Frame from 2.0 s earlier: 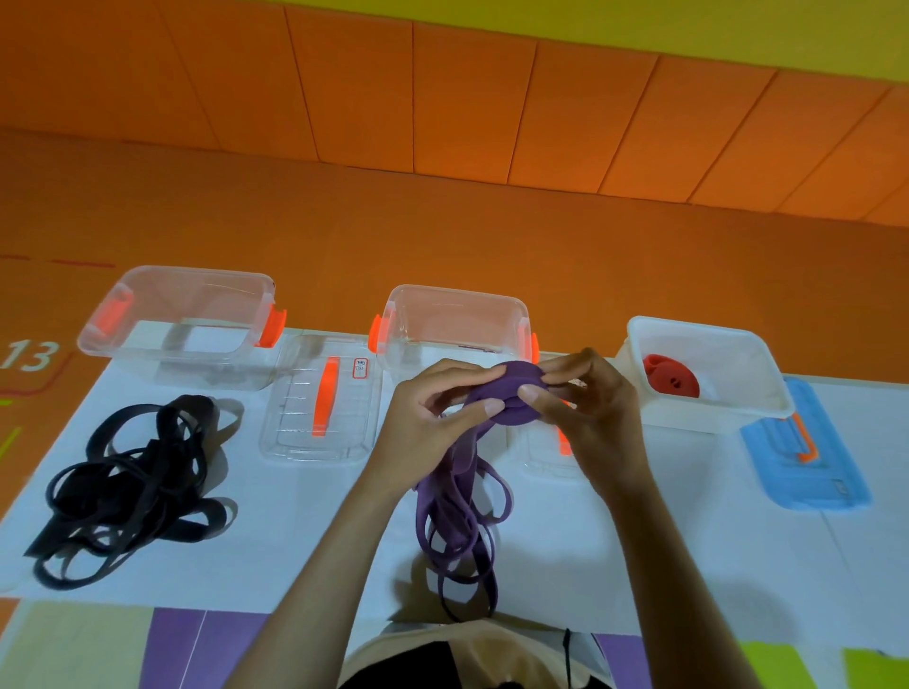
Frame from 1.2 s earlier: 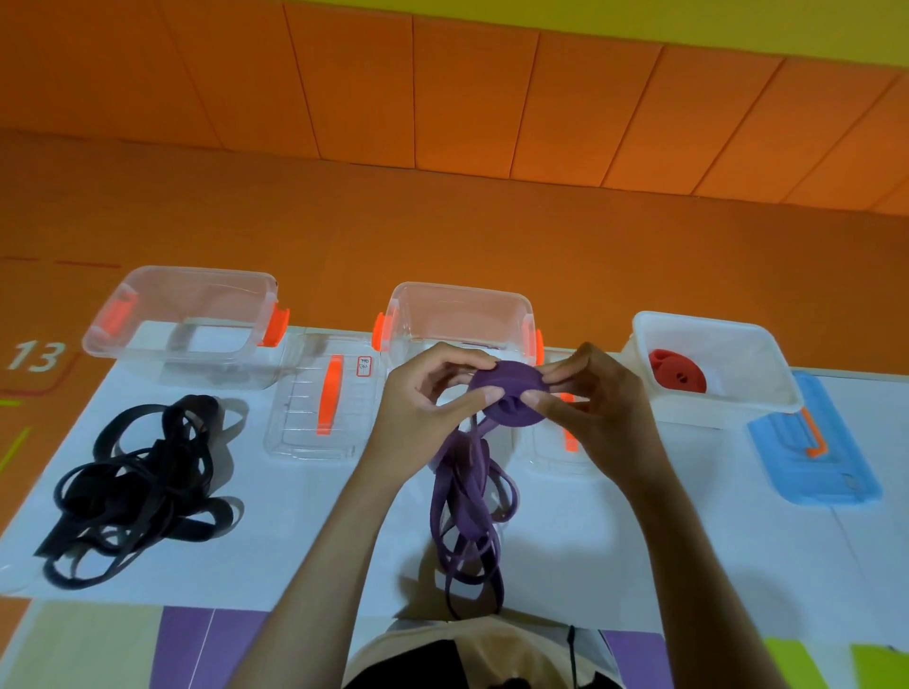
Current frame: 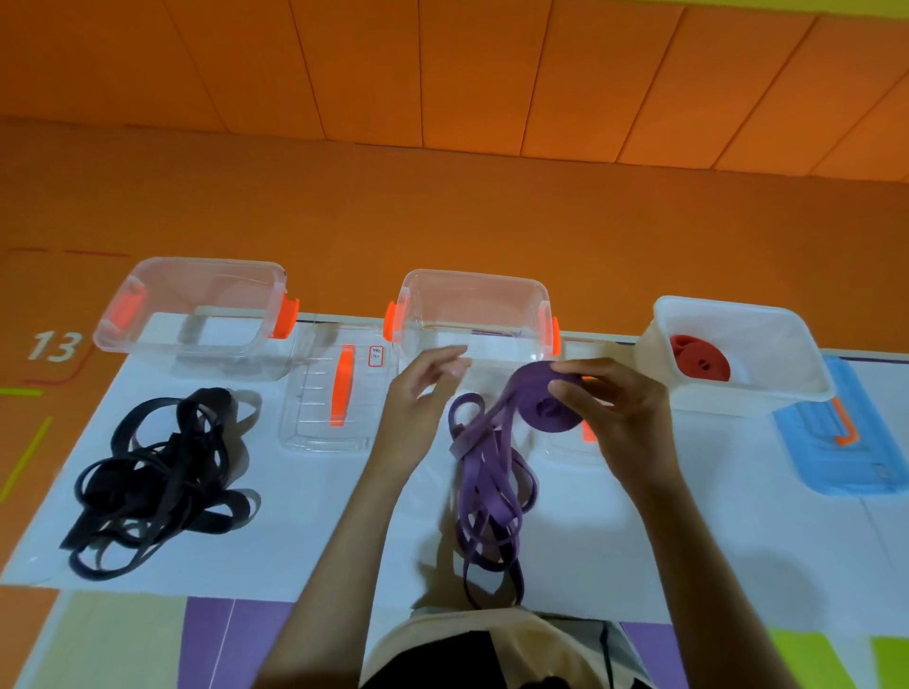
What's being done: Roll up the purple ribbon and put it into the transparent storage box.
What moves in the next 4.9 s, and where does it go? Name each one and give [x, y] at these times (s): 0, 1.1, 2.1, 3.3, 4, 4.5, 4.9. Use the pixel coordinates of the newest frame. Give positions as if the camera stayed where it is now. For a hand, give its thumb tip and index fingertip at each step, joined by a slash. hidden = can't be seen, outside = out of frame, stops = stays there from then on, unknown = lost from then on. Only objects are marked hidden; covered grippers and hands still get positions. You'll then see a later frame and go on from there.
purple ribbon: [537, 399] [546, 413] [552, 431] [576, 456] [588, 471] [603, 470] [601, 455]
left hand: [461, 371]/[465, 354] [512, 510]/[480, 501] [503, 518]/[486, 465] [461, 429]/[486, 448] [506, 455]/[470, 453] [466, 393]/[477, 401] [445, 378]/[463, 383]
right hand: [554, 387]/[560, 361] [564, 400]/[571, 384] [569, 428]/[573, 404] [597, 456]/[596, 430] [614, 462]/[609, 432] [627, 455]/[626, 432] [646, 443]/[631, 419]

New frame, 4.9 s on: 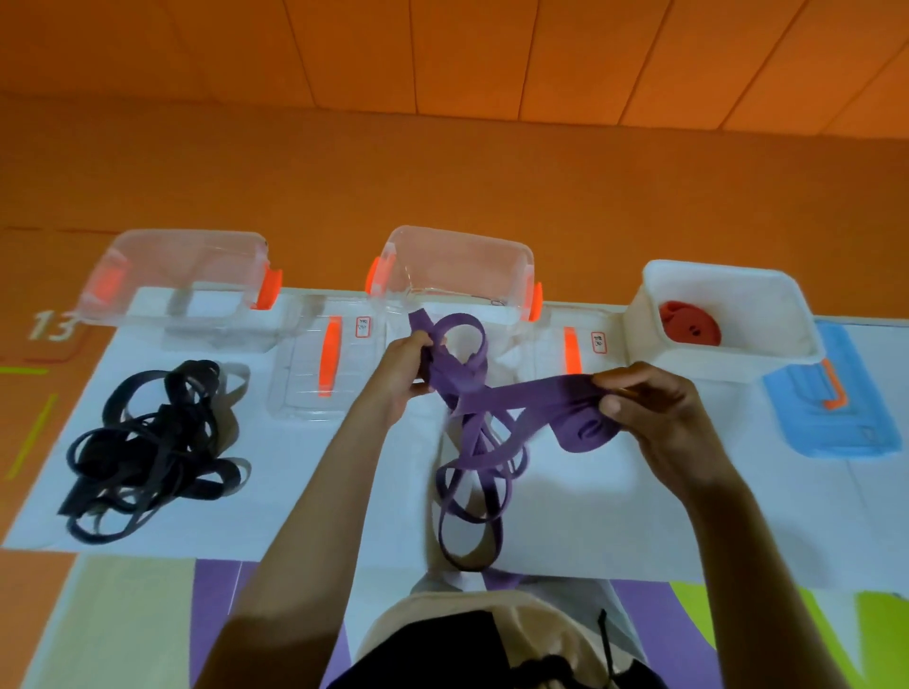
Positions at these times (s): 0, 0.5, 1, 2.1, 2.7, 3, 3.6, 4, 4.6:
purple ribbon: [575, 415] [589, 396] [568, 387] [569, 386] [521, 364] [516, 365] [545, 374] [541, 373] [549, 376]
left hand: [425, 344]/[443, 349] [372, 386]/[377, 382] [402, 435]/[384, 443] [459, 375]/[460, 362] [472, 473]/[486, 428] [446, 445]/[454, 437] [344, 328]/[374, 317] [340, 324]/[344, 324] [381, 432]/[385, 419]
right hand: [610, 399]/[600, 377] [622, 377]/[624, 358] [589, 371]/[587, 353] [587, 366]/[587, 348] [540, 334]/[541, 319] [527, 342]/[531, 326] [568, 346]/[565, 328] [557, 345]/[557, 333] [563, 355]/[562, 339]

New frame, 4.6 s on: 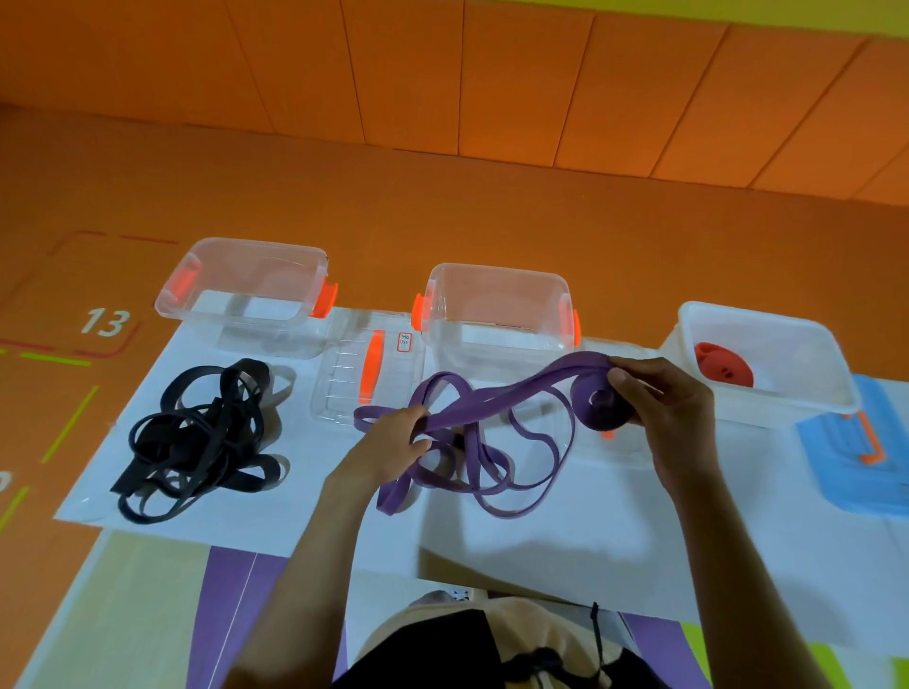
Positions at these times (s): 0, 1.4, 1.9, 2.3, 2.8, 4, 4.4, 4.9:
purple ribbon: [596, 398] [536, 380] [535, 374] [531, 372] [547, 378] [555, 398] [573, 388] [580, 386]
left hand: [426, 440]/[430, 428] [525, 377]/[520, 345] [518, 384]/[512, 357] [516, 375]/[512, 346] [524, 386]/[522, 352] [540, 396]/[529, 367] [551, 378]/[551, 354] [557, 378]/[554, 352]
right hand: [613, 377]/[614, 361] [552, 363]/[567, 358] [565, 353]/[569, 328] [553, 362]/[563, 337] [568, 372]/[582, 349] [565, 385]/[581, 361] [588, 385]/[618, 362] [594, 379]/[618, 350]

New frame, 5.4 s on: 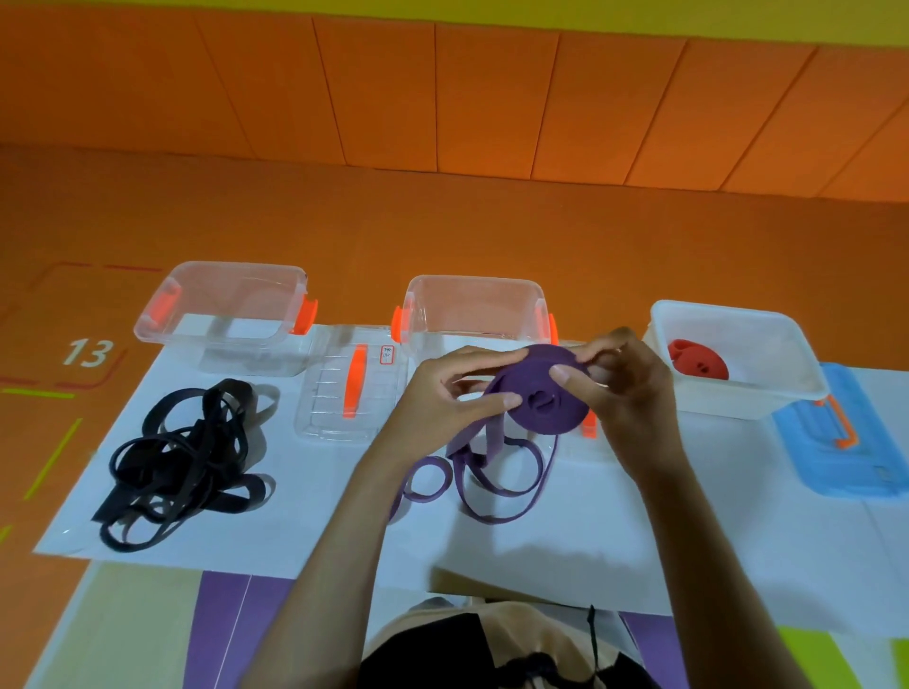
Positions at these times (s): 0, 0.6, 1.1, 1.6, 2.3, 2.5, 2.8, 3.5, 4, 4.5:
purple ribbon: [541, 391] [534, 400] [558, 414] [588, 463] [579, 498] [586, 504] [594, 515] [603, 513] [583, 458] [568, 450]
left hand: [518, 391]/[523, 352] [509, 398]/[511, 362] [482, 367]/[493, 360] [453, 428]/[470, 441] [457, 435]/[489, 442] [459, 428]/[472, 439] [455, 436]/[466, 444] [466, 389]/[475, 387] [408, 435]/[404, 437] [405, 458]/[410, 457]
right hand: [552, 373]/[579, 361] [548, 382]/[552, 357] [560, 399]/[573, 380] [589, 427]/[599, 410] [559, 472]/[564, 445] [566, 475]/[573, 453] [574, 481]/[583, 464] [578, 494]/[588, 480] [565, 436]/[578, 422] [552, 427]/[565, 410]

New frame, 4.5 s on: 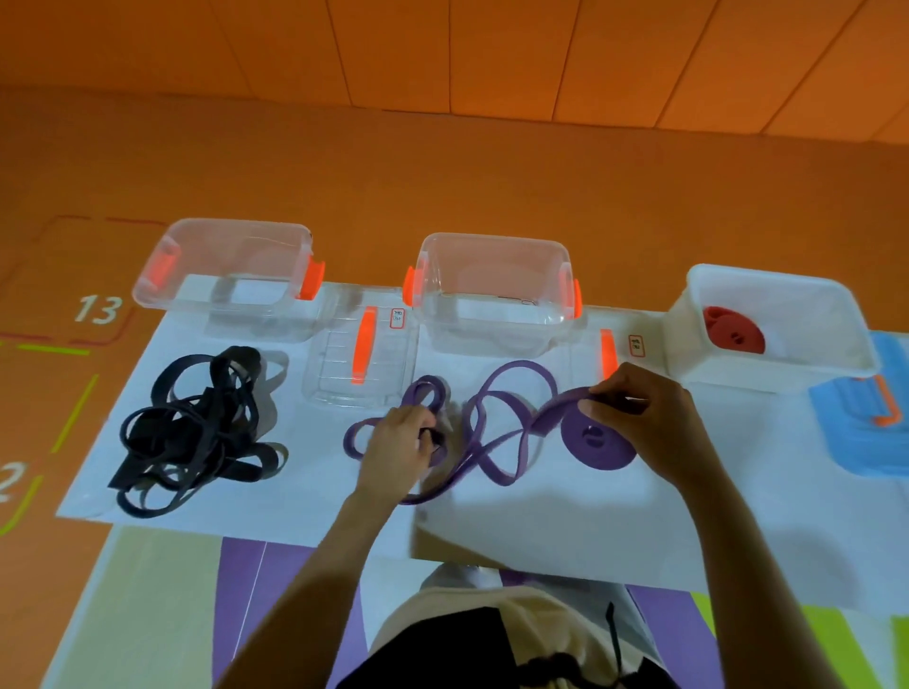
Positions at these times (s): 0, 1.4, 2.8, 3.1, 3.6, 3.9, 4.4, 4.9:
purple ribbon: [595, 433] [600, 383] [585, 342] [591, 366] [629, 400] [680, 411] [721, 457] [746, 524]
left hand: [421, 433]/[426, 432] [431, 422]/[430, 432] [554, 316]/[558, 296] [565, 332]/[551, 323] [602, 372]/[595, 353] [640, 406]/[645, 360] [667, 434]/[669, 395] [708, 481]/[694, 475]
right hand: [580, 410]/[595, 394] [603, 365]/[618, 351] [599, 304]/[610, 288] [591, 323]/[620, 328] [614, 361]/[643, 340] [682, 354]/[692, 351] [709, 400]/[731, 404] [726, 463]/[747, 459]

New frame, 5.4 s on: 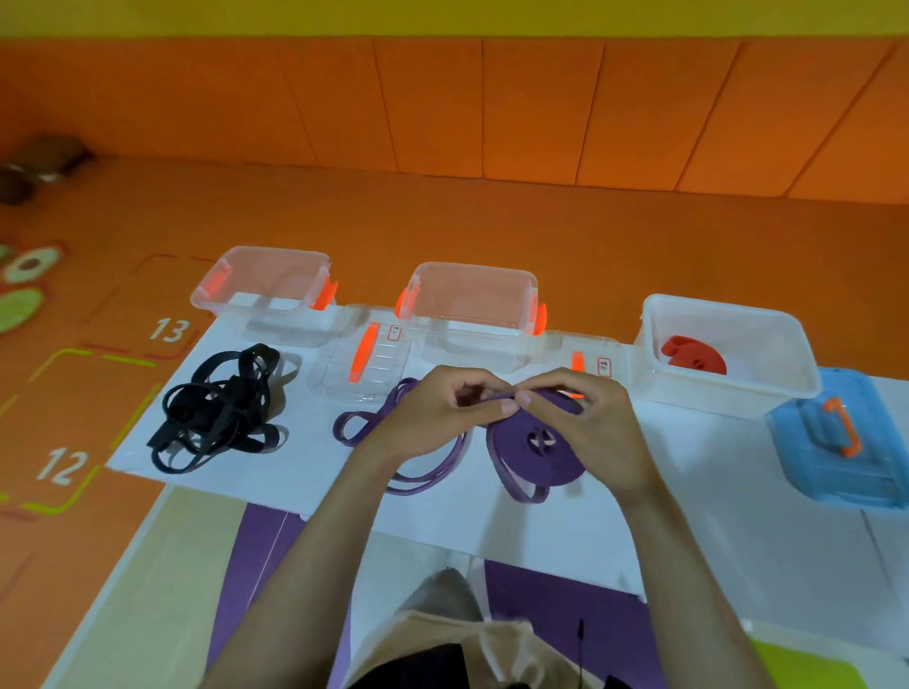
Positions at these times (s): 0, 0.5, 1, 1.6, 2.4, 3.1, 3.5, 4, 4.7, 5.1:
purple ribbon: [537, 439] [527, 364] [511, 345] [446, 336] [407, 300] [410, 316] [408, 309] [410, 318] [413, 319] [403, 328]
left hand: [514, 402]/[519, 400] [409, 396]/[422, 416] [385, 375]/[377, 369] [374, 381]/[385, 339] [390, 298]/[382, 281] [399, 308]/[400, 289] [399, 300]/[382, 290] [397, 308]/[393, 294] [397, 320]/[399, 297] [392, 318]/[401, 292]
right hand: [521, 395]/[519, 382] [522, 319]/[524, 313] [499, 298]/[501, 295] [444, 315]/[440, 299] [440, 283]/[442, 271] [409, 283]/[405, 270] [411, 276]/[424, 277] [409, 292]/[433, 288] [414, 294]/[437, 285] [409, 293]/[414, 278]

